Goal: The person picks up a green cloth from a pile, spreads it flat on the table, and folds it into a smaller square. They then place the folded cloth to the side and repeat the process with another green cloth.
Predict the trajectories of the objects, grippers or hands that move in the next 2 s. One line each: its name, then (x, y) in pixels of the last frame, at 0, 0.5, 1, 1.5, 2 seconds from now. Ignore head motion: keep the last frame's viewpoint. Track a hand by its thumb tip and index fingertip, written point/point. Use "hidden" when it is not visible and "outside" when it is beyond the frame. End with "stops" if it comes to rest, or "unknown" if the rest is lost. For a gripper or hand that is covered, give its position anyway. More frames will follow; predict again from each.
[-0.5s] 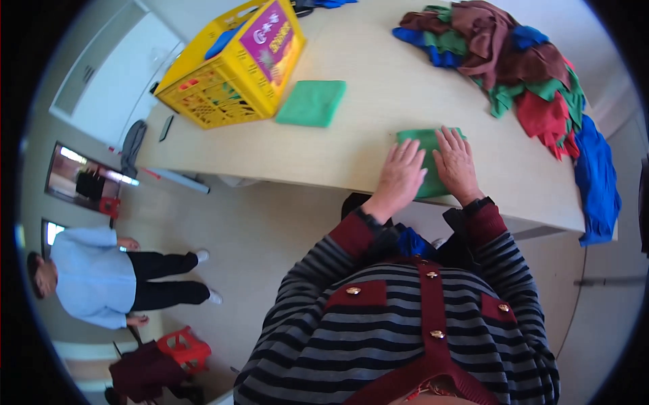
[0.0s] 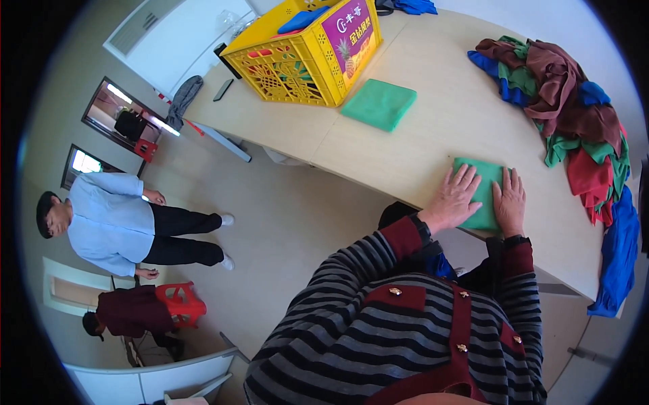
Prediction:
folded green cloth: (482, 194) (437, 212) (386, 144) (374, 97) (370, 97)
left hand: (478, 205)/(476, 176) (422, 215)/(428, 211) (370, 128)/(374, 125) (362, 94)/(363, 92) (362, 95)/(365, 95)
right hand: (495, 184)/(507, 169) (453, 195)/(463, 172) (482, 210)/(492, 192) stops

